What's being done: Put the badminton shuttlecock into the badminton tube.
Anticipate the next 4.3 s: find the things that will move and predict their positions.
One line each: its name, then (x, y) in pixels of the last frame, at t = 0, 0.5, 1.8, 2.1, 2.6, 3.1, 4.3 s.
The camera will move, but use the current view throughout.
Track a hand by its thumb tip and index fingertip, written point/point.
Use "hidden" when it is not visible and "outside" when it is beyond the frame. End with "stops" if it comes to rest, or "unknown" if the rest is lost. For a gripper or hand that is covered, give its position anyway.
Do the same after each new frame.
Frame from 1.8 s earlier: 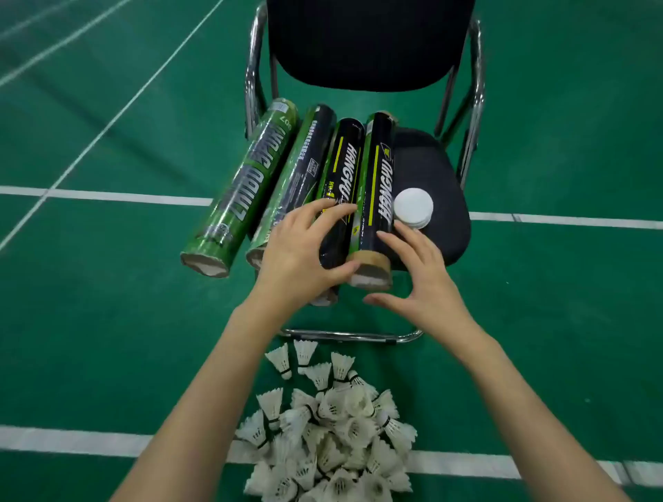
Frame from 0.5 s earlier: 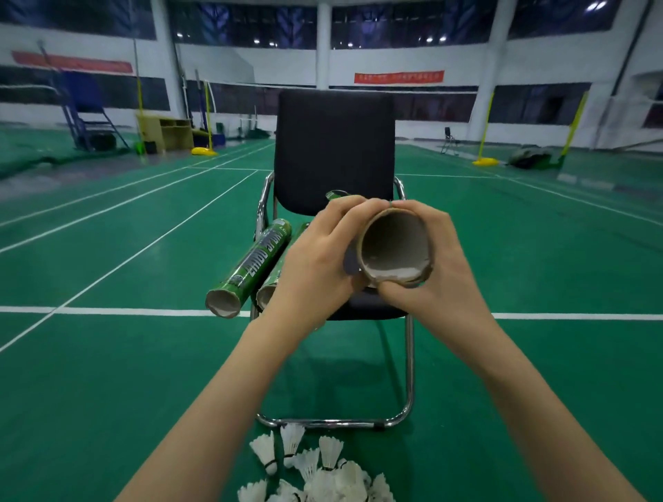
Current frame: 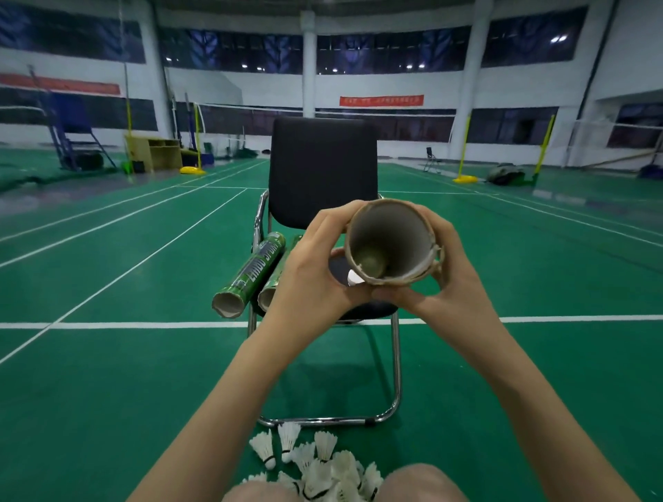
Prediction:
green and black shuttlecock tube with taped rim: (390, 243) (368, 318) (380, 486) (380, 483) (378, 484) (377, 490) (373, 493)
white feather shuttlecock: (284, 485) (284, 485) (280, 499) (281, 493) (288, 464) (299, 470) hidden
left hand: (396, 278)/(373, 207) (370, 350)/(348, 293) (287, 497)/(273, 477) (287, 491)/(276, 467) (284, 455)/(272, 434) (309, 465)/(295, 440) (311, 494)/(304, 443)
right hand: (370, 294)/(399, 211) (364, 383)/(377, 301) outside/(356, 451) outside/(357, 460) outside/(353, 461) outside/(348, 466) outside/(344, 472)

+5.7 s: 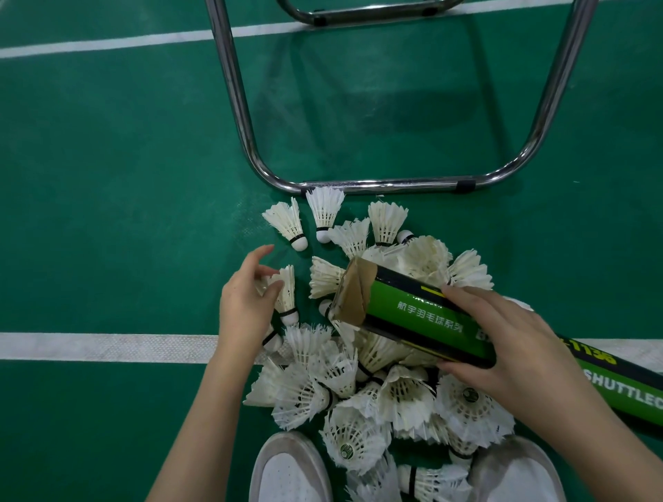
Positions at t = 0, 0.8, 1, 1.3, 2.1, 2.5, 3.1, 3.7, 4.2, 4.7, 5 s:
white feather shuttlecock: (285, 293) (305, 281) (300, 274) (332, 280) hidden hidden hidden hidden hidden hidden hidden
white feather shuttlecock: (340, 373) (340, 373) (340, 373) (340, 373) (340, 373) (340, 373) (340, 373) (340, 373) (341, 363) (340, 358) (312, 312)
left hand: (281, 281)/(274, 246) (292, 279)/(268, 247) (280, 272)/(249, 240) (331, 295)/(308, 254) (365, 319)/(341, 248) (388, 329)/(353, 247) (375, 337)/(361, 257) (346, 343)/(323, 277) (354, 374)/(356, 322) (342, 346)/(338, 303) (309, 308)/(289, 271)
right hand: (436, 374)/(439, 286) (437, 373)/(441, 288) (435, 376)/(437, 288) (433, 376)/(435, 288) (433, 380)/(433, 292) (431, 381)/(431, 292) (432, 386)/(429, 296) (441, 377)/(442, 292) (453, 375)/(456, 290) stops

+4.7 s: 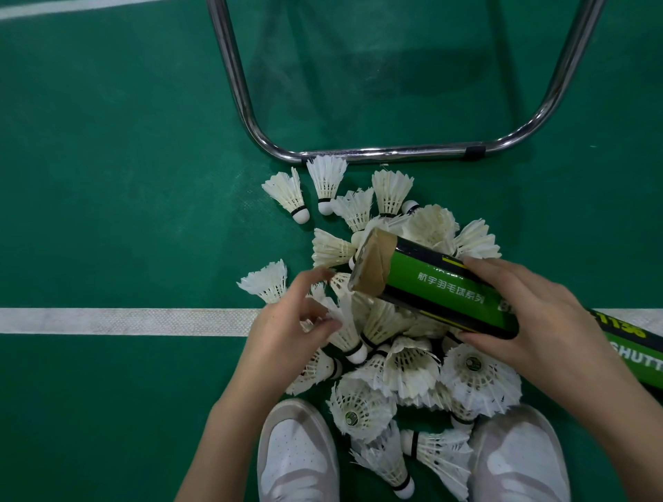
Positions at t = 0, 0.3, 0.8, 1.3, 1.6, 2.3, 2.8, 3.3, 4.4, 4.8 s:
green and black shuttlecock tube with taped rim: (526, 319) (524, 318) (517, 316) (512, 318) (507, 320) (506, 320) (505, 321) (511, 320) stops
white feather shuttlecock: (342, 326) (313, 279) (309, 259) hidden hidden hidden hidden hidden hidden hidden
white feather shuttlecock: (314, 371) (314, 371) (314, 371) (314, 371) (314, 371) (314, 371) (314, 371) (314, 371) (313, 292) (299, 269)
left hand: (345, 317)/(340, 273) (311, 279)/(289, 242) (298, 263)/(264, 232) (385, 307)/(343, 234) (371, 302)/(344, 227) (388, 314)/(344, 219) (381, 310)/(348, 217) (358, 315)/(338, 244) (317, 295)/(299, 250) (293, 269)/(247, 225)
right hand: (457, 347)/(461, 260) (453, 346)/(457, 260) (446, 351)/(445, 264) (438, 352)/(439, 266) (436, 355)/(434, 267) (439, 355)/(435, 269) (439, 359)/(433, 272) (441, 355)/(440, 270) (448, 352)/(450, 266) (444, 354)/(443, 268)

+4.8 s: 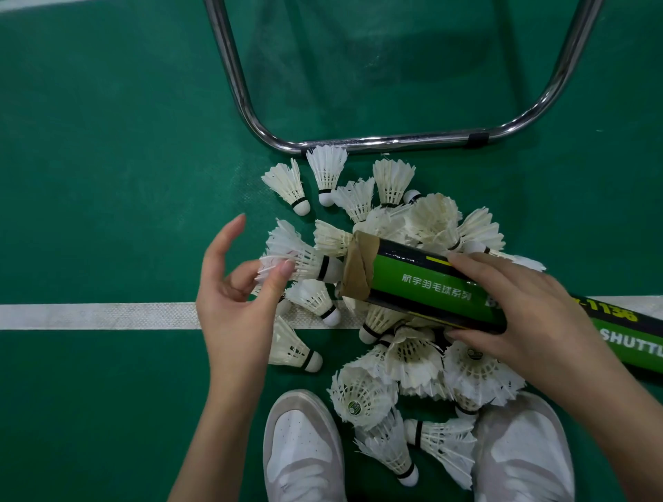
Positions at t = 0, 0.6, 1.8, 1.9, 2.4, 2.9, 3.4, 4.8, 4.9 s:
white feather shuttlecock: (300, 258) (333, 251) hidden hidden hidden hidden hidden hidden hidden
white feather shuttlecock: (258, 281) (258, 281) (258, 281) (258, 281) (258, 281) (258, 281) (258, 281) (291, 251) (301, 251)
left hand: (295, 259)/(247, 216) (338, 269)/(304, 227) (373, 295)/(336, 210) (384, 298)/(333, 213) (384, 313)/(339, 215) (381, 310)/(344, 216) (334, 310)/(309, 238) (270, 258)/(244, 222) (281, 260)/(257, 221)
right hand: (449, 343)/(448, 256) (444, 343)/(443, 258) (445, 347)/(440, 261) (444, 347)/(441, 261) (443, 350)/(436, 265) stops

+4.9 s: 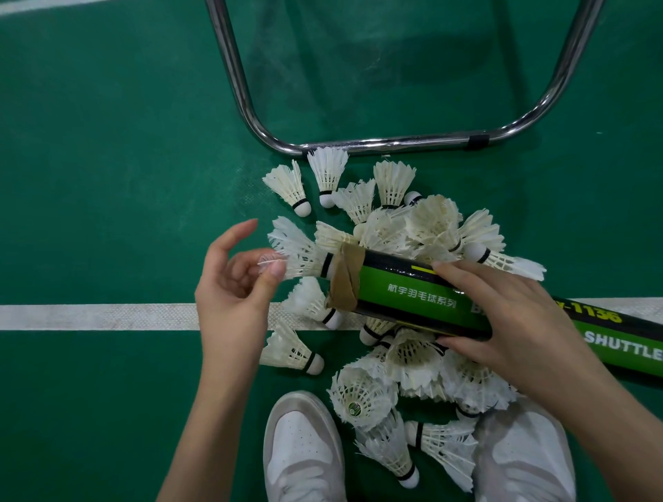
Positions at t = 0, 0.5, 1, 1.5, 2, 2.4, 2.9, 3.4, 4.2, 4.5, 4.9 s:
green and black shuttlecock tube with taped rim: (508, 314) (507, 314) (509, 315) (507, 315) (505, 313) (495, 309) (505, 322) (498, 319) (512, 327) (509, 328) (507, 332)
white feather shuttlecock: (302, 252) (331, 249) hidden hidden hidden hidden hidden hidden hidden hidden hidden
white feather shuttlecock: (290, 351) (290, 351) (290, 351) (290, 351) (290, 351) (290, 351) (290, 351) (290, 351) (288, 343) (269, 301) (296, 301)
left hand: (282, 261)/(259, 222) (330, 274)/(320, 233) (379, 301)/(346, 232) (380, 293)/(346, 226) (389, 303)/(353, 212) (375, 298)/(335, 204) (363, 321)/(315, 219) (353, 316)/(311, 229) (287, 338)/(272, 292) (262, 298)/(232, 257) (297, 298)/(269, 248)
right hand: (441, 351)/(435, 264) (438, 351)/(435, 265) (445, 353)/(437, 268) (442, 353)/(433, 269) (441, 351)/(434, 269) (429, 348)/(422, 264) (431, 359)/(417, 273) (432, 359)/(416, 275) (443, 363)/(435, 277) (441, 363)/(434, 278) (439, 369)/(427, 283)

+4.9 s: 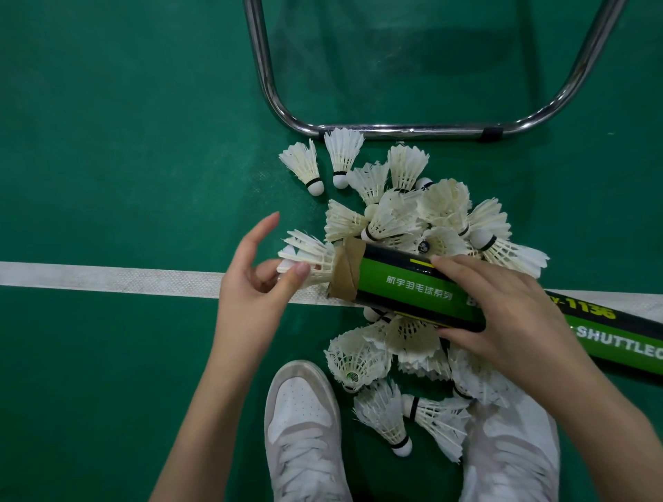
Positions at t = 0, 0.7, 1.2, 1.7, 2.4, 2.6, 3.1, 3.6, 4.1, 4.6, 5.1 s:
white feather shuttlecock: (310, 260) (325, 274) hidden hidden hidden hidden hidden hidden hidden hidden hidden
white feather shuttlecock: (325, 263) (325, 263) (325, 263) (325, 263) (325, 263) (325, 263) (325, 263) (325, 263) (323, 280) (330, 252) hidden
left hand: (308, 262)/(285, 212) (369, 296)/(329, 212) (371, 296)/(337, 213) (372, 297)/(340, 213) (374, 302)/(340, 208) (379, 299)/(346, 205) (334, 296)/(298, 222) (319, 283)/(300, 231) (317, 282)/(302, 241) (311, 248)/(279, 195) (371, 274)/(345, 220)

